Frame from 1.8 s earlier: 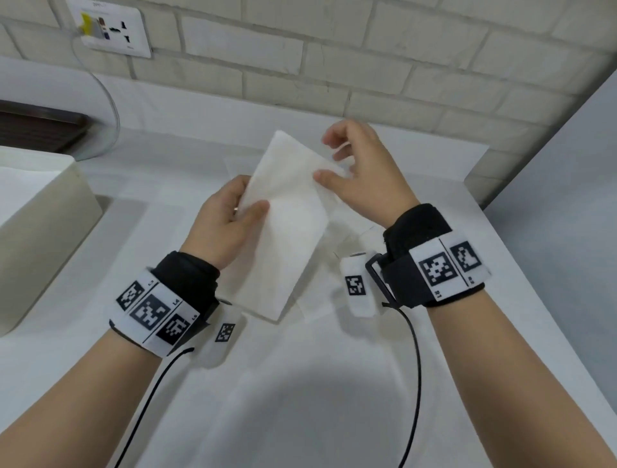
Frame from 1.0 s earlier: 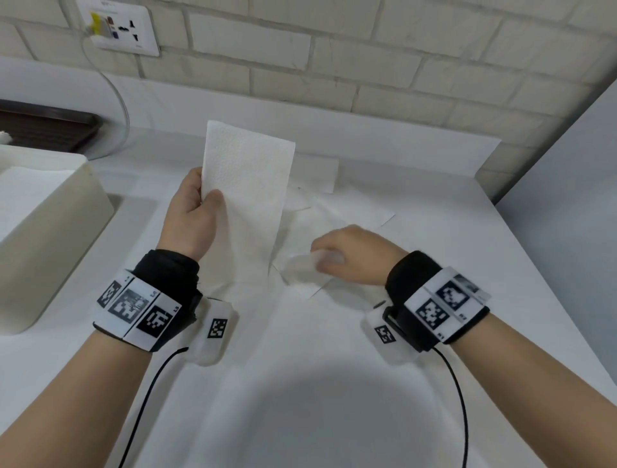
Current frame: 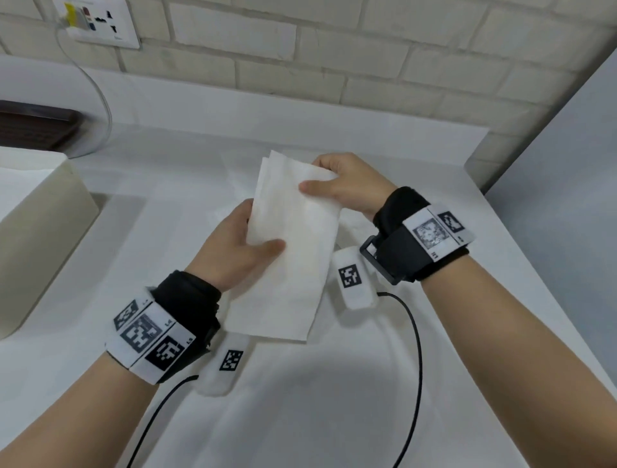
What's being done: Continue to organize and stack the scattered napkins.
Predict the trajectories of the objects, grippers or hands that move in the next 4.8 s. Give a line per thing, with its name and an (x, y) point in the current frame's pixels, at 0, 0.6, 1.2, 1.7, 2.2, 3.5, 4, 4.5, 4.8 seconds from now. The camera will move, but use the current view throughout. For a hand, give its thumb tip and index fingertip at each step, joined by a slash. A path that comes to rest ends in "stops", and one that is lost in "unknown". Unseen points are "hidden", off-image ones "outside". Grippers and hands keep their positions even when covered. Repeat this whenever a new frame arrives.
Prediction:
stack of white napkins: (284, 246) (239, 221) (225, 215) (240, 198) (296, 213) (128, 181) (140, 194) (125, 216) (131, 218)
white paper napkin: hidden (327, 245) (362, 218) (360, 206) (306, 210) hidden hidden hidden hidden
left hand: (293, 237)/(278, 203) (224, 213)/(219, 189) (203, 209)/(200, 176) (215, 198)/(246, 177) (281, 178)/(302, 201) (140, 206)/(117, 173) (135, 209)/(122, 177) (94, 185)/(18, 120) (126, 214)/(124, 198)
right hand: (299, 186)/(306, 182) (382, 281)/(349, 252) (382, 205)/(378, 193) (370, 182)/(368, 161) (312, 131)/(327, 132) (165, 187)/(174, 172) (175, 198)/(180, 174) (172, 183)/(157, 170) (190, 197)/(169, 189)

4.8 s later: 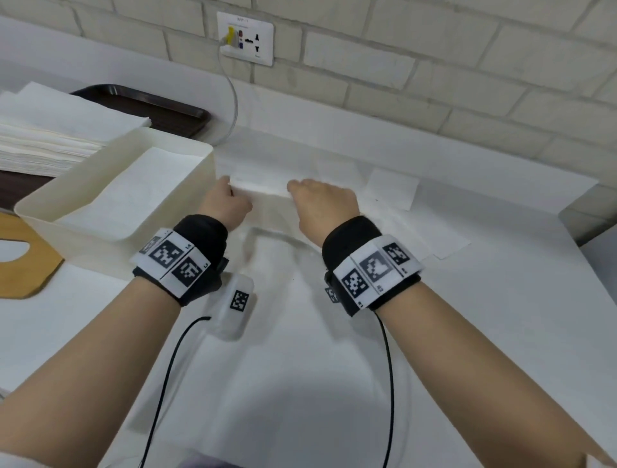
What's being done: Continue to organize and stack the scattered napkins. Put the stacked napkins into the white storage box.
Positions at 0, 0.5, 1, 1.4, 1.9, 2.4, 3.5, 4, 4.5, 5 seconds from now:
stack of white napkins: (270, 207) (281, 199) (269, 216) (199, 169) (139, 190) (137, 185) (173, 179) stops
stack of white napkins: hidden hidden hidden hidden hidden hidden (359, 248) (377, 239) (402, 223) (358, 220)
white paper napkin: hidden hidden hidden hidden hidden hidden hidden hidden (442, 262) (420, 258)
left hand: (250, 203)/(247, 189) (260, 188)/(259, 199) (252, 211)/(257, 193) (185, 186)/(185, 154) (104, 209)/(106, 183) (139, 227)/(164, 207) (334, 243)/(333, 239) (361, 225)/(358, 223) (376, 223)/(387, 202) (356, 202)/(354, 211)
right hand: (314, 198)/(294, 188) (304, 191)/(300, 179) (302, 157)/(289, 140) (244, 100)/(218, 79) (181, 147)/(167, 140) (173, 180)/(164, 177) (386, 299)/(364, 265) (397, 216)/(386, 209) (457, 184)/(466, 182) (418, 200)/(434, 201)

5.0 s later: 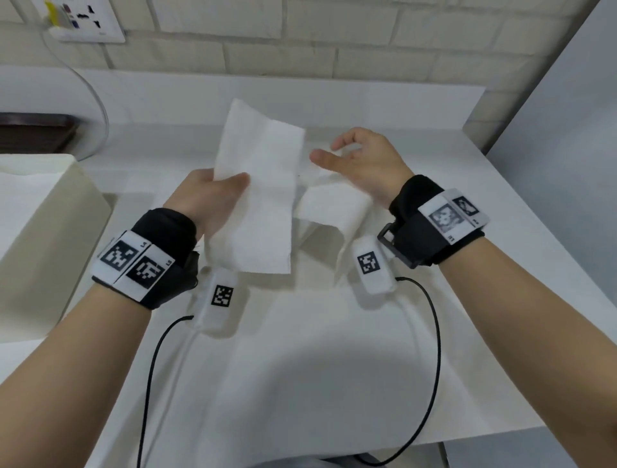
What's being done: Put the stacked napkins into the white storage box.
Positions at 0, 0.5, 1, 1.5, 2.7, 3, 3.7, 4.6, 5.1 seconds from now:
stack of white napkins: (256, 191) (258, 190) (268, 216) (239, 211) (292, 194) (275, 219) (211, 220) (232, 220) (175, 219)
white paper napkin: (333, 210) (287, 185) (269, 217) hidden hidden hidden hidden hidden hidden
white paper napkin: hidden hidden hidden (340, 208) (303, 189) (277, 216) hidden hidden hidden
white paper napkin: (311, 153) (311, 153) (311, 153) (311, 153) hidden hidden (342, 218) (238, 213) hidden
left hand: (251, 173)/(256, 183) (235, 170)/(249, 167) (263, 198)/(258, 179) (219, 195)/(220, 173) (274, 139)/(294, 142) (275, 199)/(266, 177) (185, 204)/(190, 188) (224, 191)/(203, 176) (156, 206)/(146, 188)
right hand: (310, 152)/(329, 149) (308, 115)/(312, 81) (302, 153)/(304, 143) (372, 222)/(342, 204) (294, 146)/(298, 141) (304, 154)/(306, 145) (340, 199)/(337, 190) (247, 151)/(262, 148) (271, 179)/(285, 169)

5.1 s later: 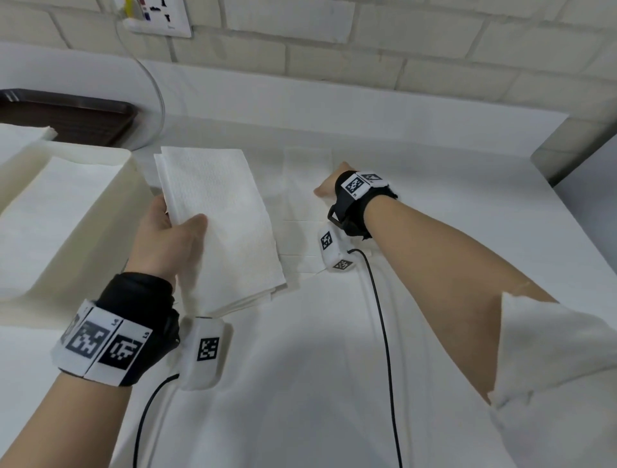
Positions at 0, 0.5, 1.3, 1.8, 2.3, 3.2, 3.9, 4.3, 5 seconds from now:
stack of white napkins: (220, 229) (227, 228) (243, 226) (236, 254) (228, 271) (223, 265) (234, 268) (217, 276) (223, 273)
white paper napkin: (307, 178) (309, 178) (309, 110) (236, 247) hidden hidden hidden hidden hidden
white paper napkin: hidden hidden hidden (311, 220) (311, 220) (303, 200) (233, 251) hidden hidden
white paper napkin: hidden hidden hidden hidden hidden hidden (318, 234) (318, 234) (303, 233)
left hand: (203, 213)/(195, 192) (209, 215)/(204, 197) (219, 208)/(234, 186) (208, 211)/(216, 215) (204, 248)/(205, 222) (190, 220)/(195, 239) (169, 191)/(199, 198) (205, 249)/(177, 223) (189, 253)/(169, 202)
right hand: (318, 192)/(332, 182) (329, 185)/(338, 169) (354, 118)/(345, 115) (320, 241)/(328, 210) (314, 281)/(324, 226) (324, 166)/(317, 150) (245, 241)/(253, 237) (318, 238)/(335, 201) (325, 192)/(325, 187)

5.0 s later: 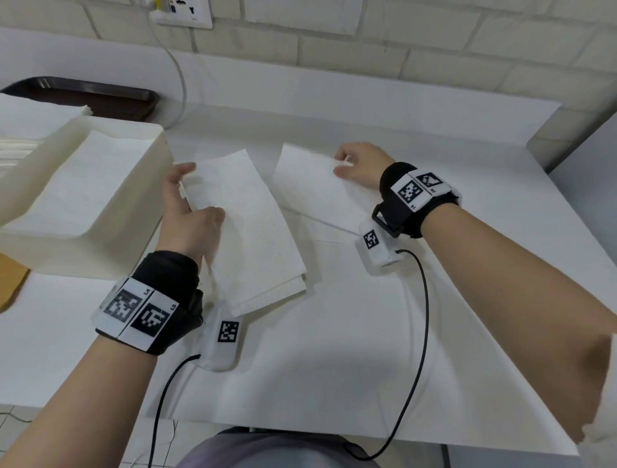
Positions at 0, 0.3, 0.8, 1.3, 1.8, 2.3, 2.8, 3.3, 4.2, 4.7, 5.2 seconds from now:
stack of white napkins: (246, 232) (263, 234) (248, 219) (249, 222) (257, 209) (257, 207) (254, 147) (252, 154) (253, 129) (254, 146) (259, 162)
white paper napkin: (320, 188) (294, 106) (245, 217) hidden hidden hidden hidden hidden hidden hidden hidden
white paper napkin: hidden hidden (325, 198) (326, 166) (255, 193) hidden hidden hidden hidden hidden hidden
left hand: (216, 213)/(202, 164) (227, 174)/(251, 181) (232, 194)/(235, 185) (229, 201)/(171, 167) (218, 164)/(234, 181) (257, 177)/(230, 175) (249, 165)/(214, 128) (231, 167)/(217, 129) (237, 155)/(230, 121) (238, 170)/(232, 139) (223, 150)/(170, 103)
right hand: (335, 166)/(335, 162) (326, 106)/(322, 106) (338, 198)/(369, 182) (346, 152)/(338, 147) (257, 199)/(285, 183) (266, 194)/(276, 170) (278, 157)/(285, 136) (270, 162)/(280, 141) (271, 151)/(283, 132) (274, 167)/(283, 146) (286, 146)/(275, 127)

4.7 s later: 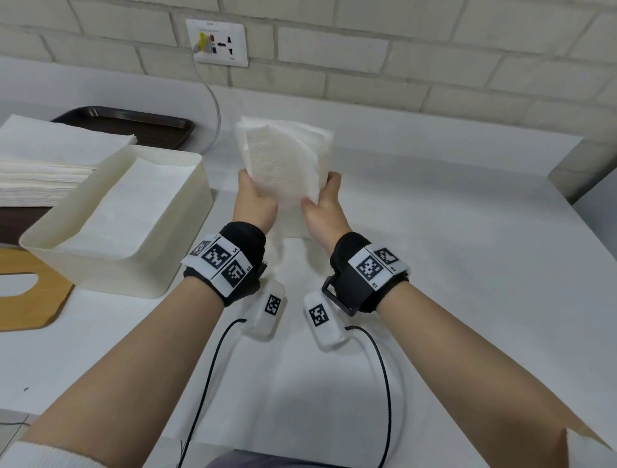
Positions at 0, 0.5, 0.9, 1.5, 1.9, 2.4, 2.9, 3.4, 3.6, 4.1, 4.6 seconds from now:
stack of white napkins: (286, 177) (291, 192) (285, 214) (297, 210) (290, 164) (288, 181) (296, 183) (287, 178) (287, 181) (280, 208) (254, 197)
left hand: (269, 198)/(265, 169) (258, 180)/(214, 137) (267, 222)/(257, 196) (276, 202)/(248, 196) (273, 187)/(260, 156) (276, 205)/(270, 178) (273, 206)/(268, 181) (269, 197)/(262, 172) (272, 196)/(262, 170) (257, 207)/(259, 186) (234, 219)/(212, 164)
right hand: (305, 196)/(314, 177) (318, 178)/(308, 160) (327, 208)/(306, 191) (320, 202)/(309, 188) (312, 184)/(314, 165) (312, 158)/(294, 107) (306, 196)/(314, 173) (309, 189)/(312, 176) (307, 189)/(310, 175) (302, 157)/(324, 109) (272, 138)/(259, 120)

